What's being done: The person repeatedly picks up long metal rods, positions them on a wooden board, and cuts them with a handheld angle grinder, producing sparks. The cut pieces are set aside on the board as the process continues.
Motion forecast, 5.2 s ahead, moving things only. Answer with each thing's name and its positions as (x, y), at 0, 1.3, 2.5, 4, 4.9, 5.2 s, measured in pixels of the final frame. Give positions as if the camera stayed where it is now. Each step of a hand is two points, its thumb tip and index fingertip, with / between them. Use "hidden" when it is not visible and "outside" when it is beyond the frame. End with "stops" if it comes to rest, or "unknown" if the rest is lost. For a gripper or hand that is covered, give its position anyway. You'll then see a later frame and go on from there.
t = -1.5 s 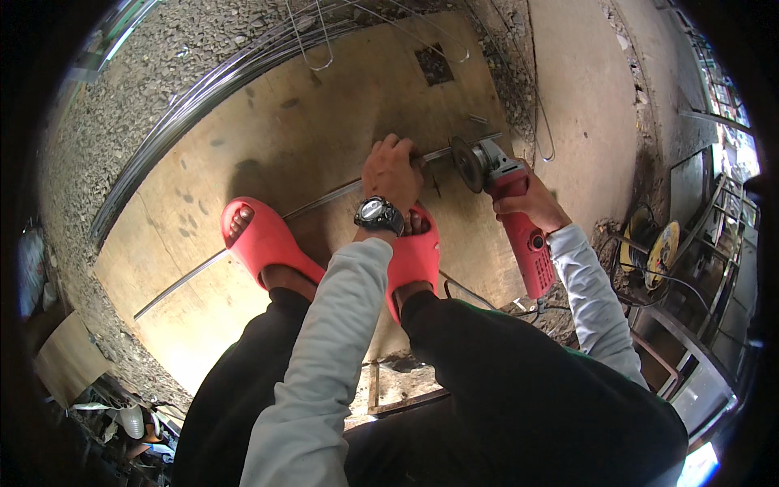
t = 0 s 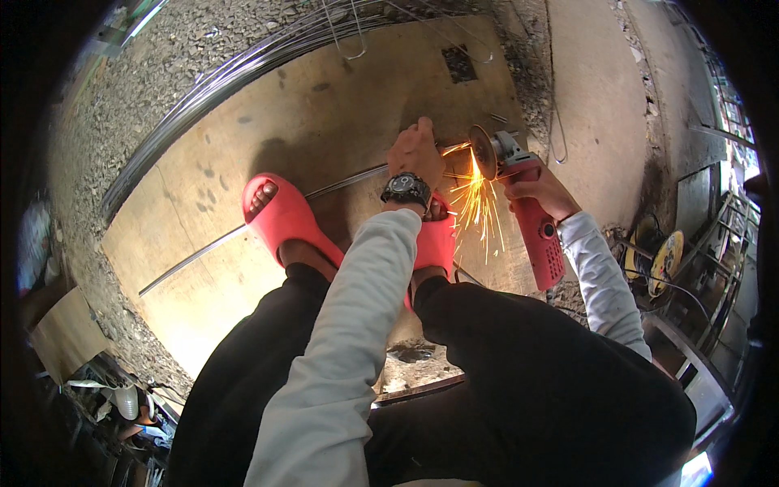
red angle grinder: (526, 205) (528, 212) (647, 208) (615, 244) (622, 245) (622, 245)
small bunch of thin metal rods: (326, 190) (323, 192) (362, 182) (326, 204) (283, 179) (228, 68)
left hand: (437, 147)/(427, 132) (436, 151)/(426, 136) (571, 271)/(570, 215) (379, 182)/(376, 173) (335, 171)/(340, 147) (266, 52)/(271, 30)
right hand: (508, 193)/(508, 170) (507, 193)/(506, 174) (605, 188)/(580, 166) (572, 242)/(593, 245) (567, 283)/(584, 287) (568, 276)/(583, 278)

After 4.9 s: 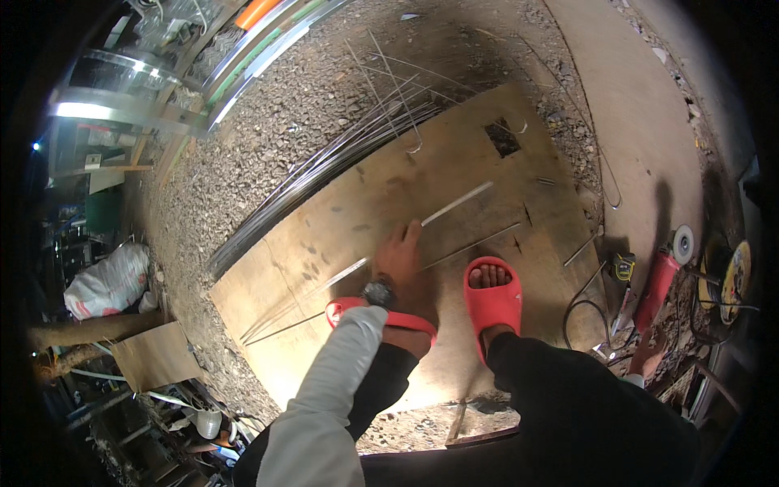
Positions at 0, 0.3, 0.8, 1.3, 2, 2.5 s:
small bunch of thin metal rods: (369, 259) (311, 179) (205, 383) stops
left hand: (414, 247)/(416, 227) (339, 154)/(339, 134) (240, 298)/(230, 271) outside (425, 465)/(409, 451) outside
right hand: (642, 326)/(660, 328) (642, 319)/(658, 319) (669, 310)/(672, 293) (702, 358)/(693, 329) outside outside

